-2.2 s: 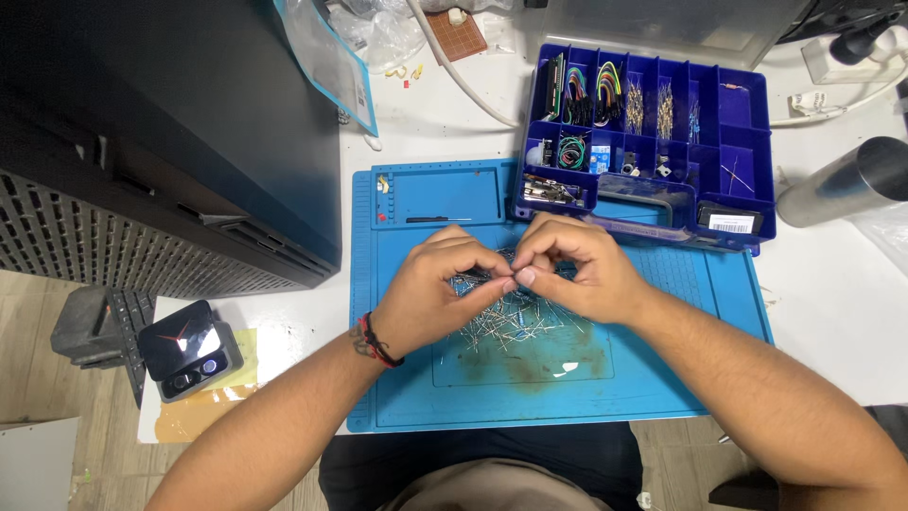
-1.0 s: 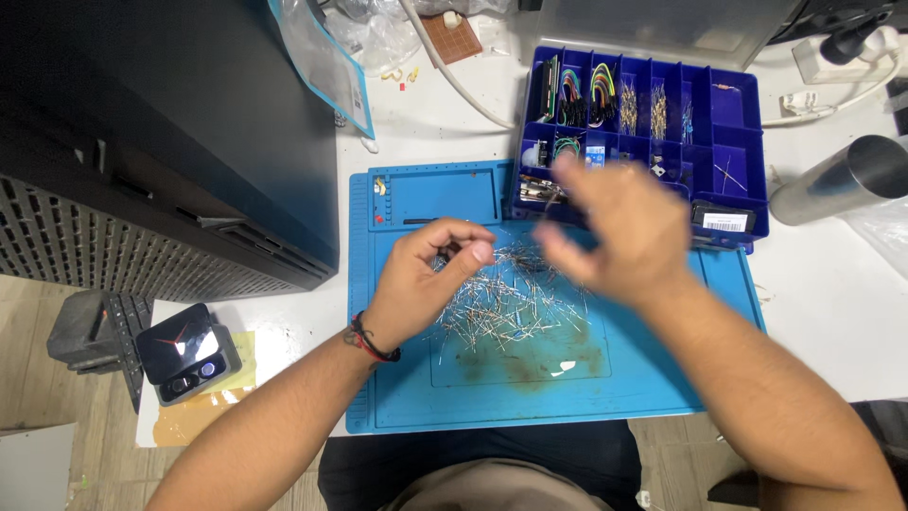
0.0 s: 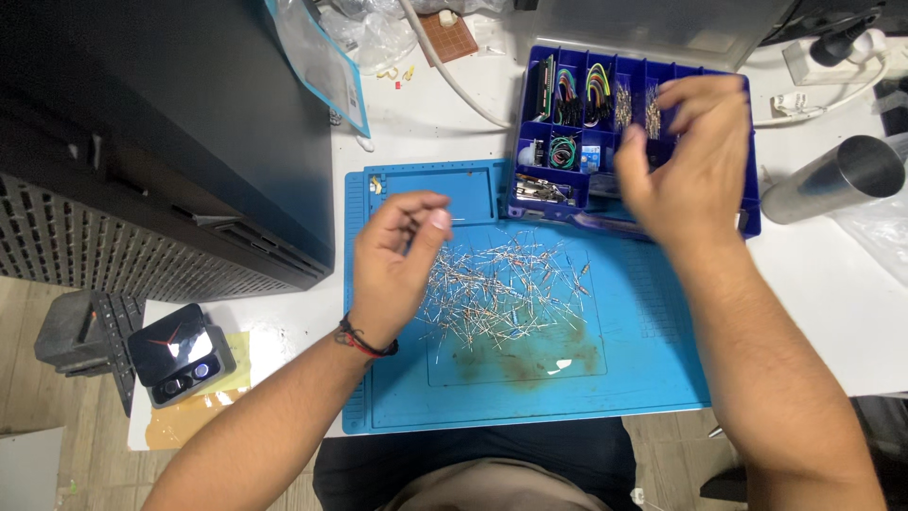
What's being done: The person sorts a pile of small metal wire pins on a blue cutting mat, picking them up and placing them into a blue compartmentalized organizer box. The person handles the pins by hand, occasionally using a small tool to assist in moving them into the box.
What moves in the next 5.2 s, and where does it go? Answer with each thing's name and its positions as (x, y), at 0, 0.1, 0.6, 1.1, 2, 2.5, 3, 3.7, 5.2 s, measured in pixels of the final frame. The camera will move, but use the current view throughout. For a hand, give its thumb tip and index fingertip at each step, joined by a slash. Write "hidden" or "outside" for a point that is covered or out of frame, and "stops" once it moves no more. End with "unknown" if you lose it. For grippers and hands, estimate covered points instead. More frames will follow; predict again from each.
left hand: (444, 217)/(446, 202) (421, 203)/(426, 189) (391, 194)/(388, 175) (407, 198)/(403, 179) (490, 269)/(496, 255) (493, 275)/(492, 268) (496, 275)/(493, 267) (489, 266)/(492, 262) (496, 269)/(499, 265)
right hand: (643, 128)/(676, 129) (592, 164)/(618, 163) (460, 342)/(431, 286) (472, 305)/(464, 285) (504, 256)/(504, 246) (505, 251)/(499, 248) (506, 255)/(500, 240) (502, 270)/(507, 268) (501, 270)/(515, 272)

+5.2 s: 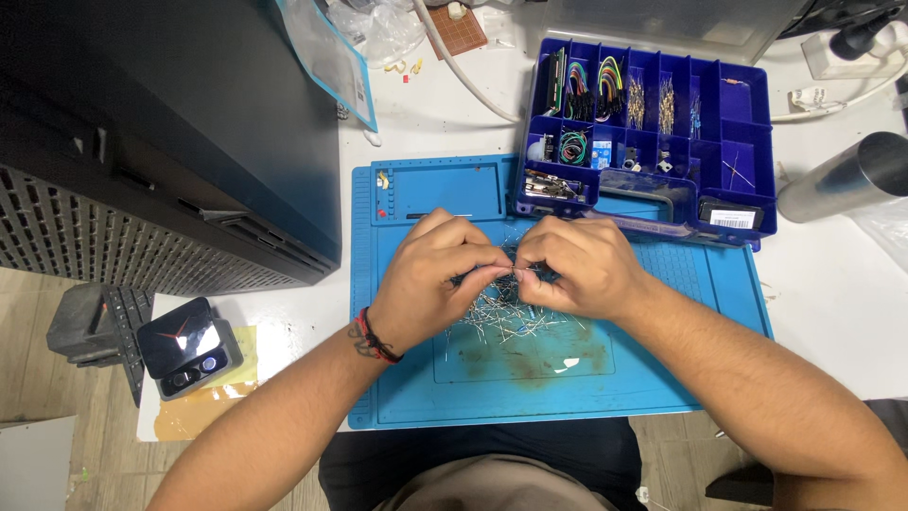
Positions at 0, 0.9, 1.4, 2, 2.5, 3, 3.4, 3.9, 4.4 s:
small resistor with wire leads: (514, 268) (507, 260) (506, 254) (506, 257) (504, 251) (648, 112) (664, 100) hidden hidden
left hand: (504, 265)/(507, 261) (498, 257)/(501, 256) (497, 255)/(498, 251) (500, 257)/(499, 252) (495, 253)/(490, 251) (496, 251)/(484, 222) (486, 264)/(491, 238) (489, 290)/(488, 281) (496, 263)/(496, 263)
right hand: (509, 266)/(523, 268) (512, 256)/(513, 257) (513, 252)/(513, 249) (515, 249)/(513, 249) (516, 243)/(515, 241) (663, 125)/(661, 107) (665, 108)/(670, 99) (552, 214)/(557, 212) (515, 277)/(522, 253)

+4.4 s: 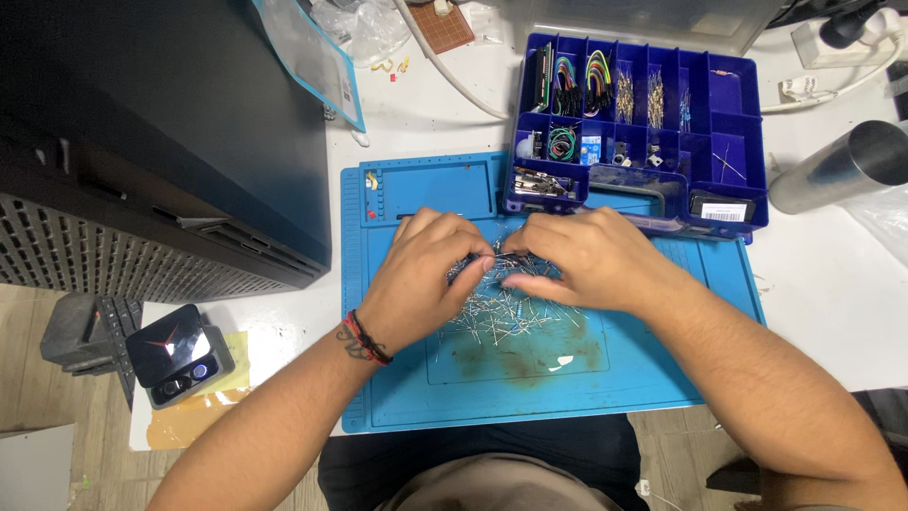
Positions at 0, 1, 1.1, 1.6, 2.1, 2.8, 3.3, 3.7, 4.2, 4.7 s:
left hand: (486, 262)/(486, 262) (505, 279)/(498, 254) (506, 278)/(499, 253) (490, 262)/(497, 255) (490, 264)/(495, 255) (481, 262)/(479, 266) (487, 258)/(490, 255) (489, 256)/(494, 251) (483, 251)/(495, 245) (486, 257)/(489, 252)
right hand: (506, 276)/(512, 251) (509, 246)/(505, 249) (507, 246)/(505, 248) (503, 247)/(506, 248) (505, 246)/(510, 253) (529, 229)/(528, 239) (506, 241)/(502, 239) (502, 254)/(503, 247) stops

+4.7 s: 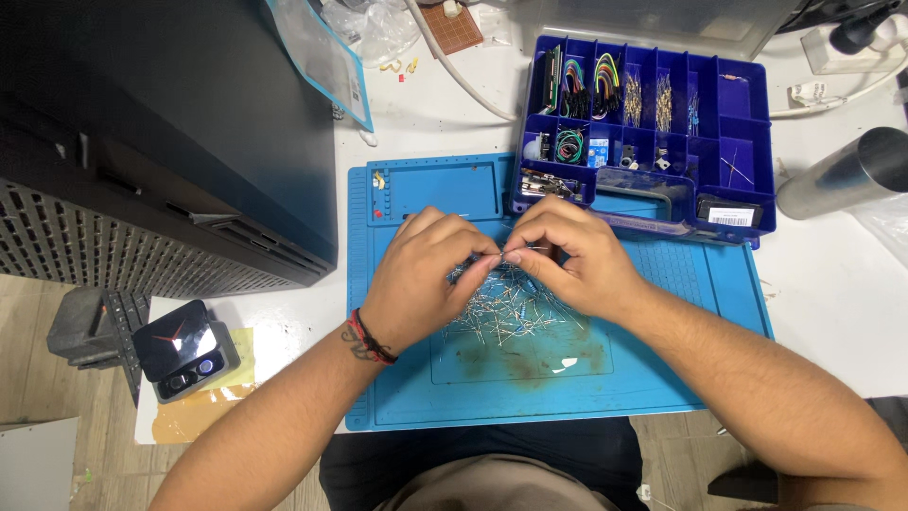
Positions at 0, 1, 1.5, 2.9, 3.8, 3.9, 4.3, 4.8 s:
left hand: (493, 258)/(496, 252) (494, 261)/(504, 257) (499, 263)/(504, 259) (489, 243)/(498, 230) (489, 251)/(487, 251) stops

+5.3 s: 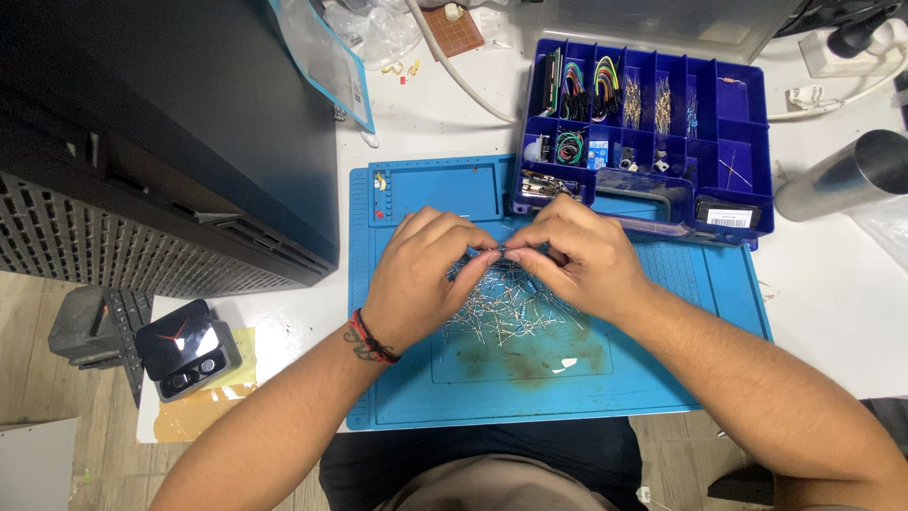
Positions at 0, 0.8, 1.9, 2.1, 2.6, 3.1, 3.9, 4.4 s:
small resistor with wire leads: (502, 248) (503, 252) (503, 252) (503, 251) (504, 248) (667, 113) hidden hidden
left hand: (491, 253)/(492, 246) (494, 255)/(499, 253) (491, 258)/(499, 248) (487, 255)/(497, 245) (487, 260)/(499, 249) (467, 241)/(488, 222) (470, 270)/(489, 249) (481, 283)/(478, 276)
right hand: (511, 243)/(511, 242) (509, 246)/(509, 246) (505, 247)/(505, 246) (506, 244)/(504, 243) (511, 242)/(506, 242) (677, 115)/(682, 119) (599, 164)/(601, 162) (510, 270)/(515, 262)

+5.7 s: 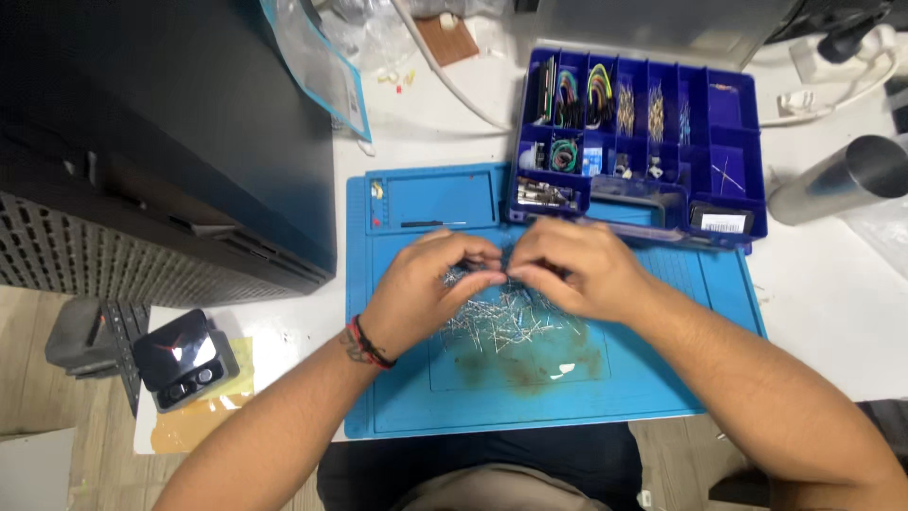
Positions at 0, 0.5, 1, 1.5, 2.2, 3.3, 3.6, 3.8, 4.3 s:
left hand: (501, 276)/(499, 255) (498, 271)/(506, 266) (501, 277)/(512, 274) (501, 277)/(509, 271) (504, 279)/(510, 276) (491, 267)/(493, 264) (496, 275)/(500, 269) (495, 272)/(495, 258) (505, 281)/(501, 261)
right hand: (511, 268)/(509, 270) (516, 269)/(522, 268) (510, 275)/(521, 279) (509, 271)/(517, 276) (509, 276)/(518, 281) (525, 276)/(534, 267) (510, 269)/(508, 265) stops

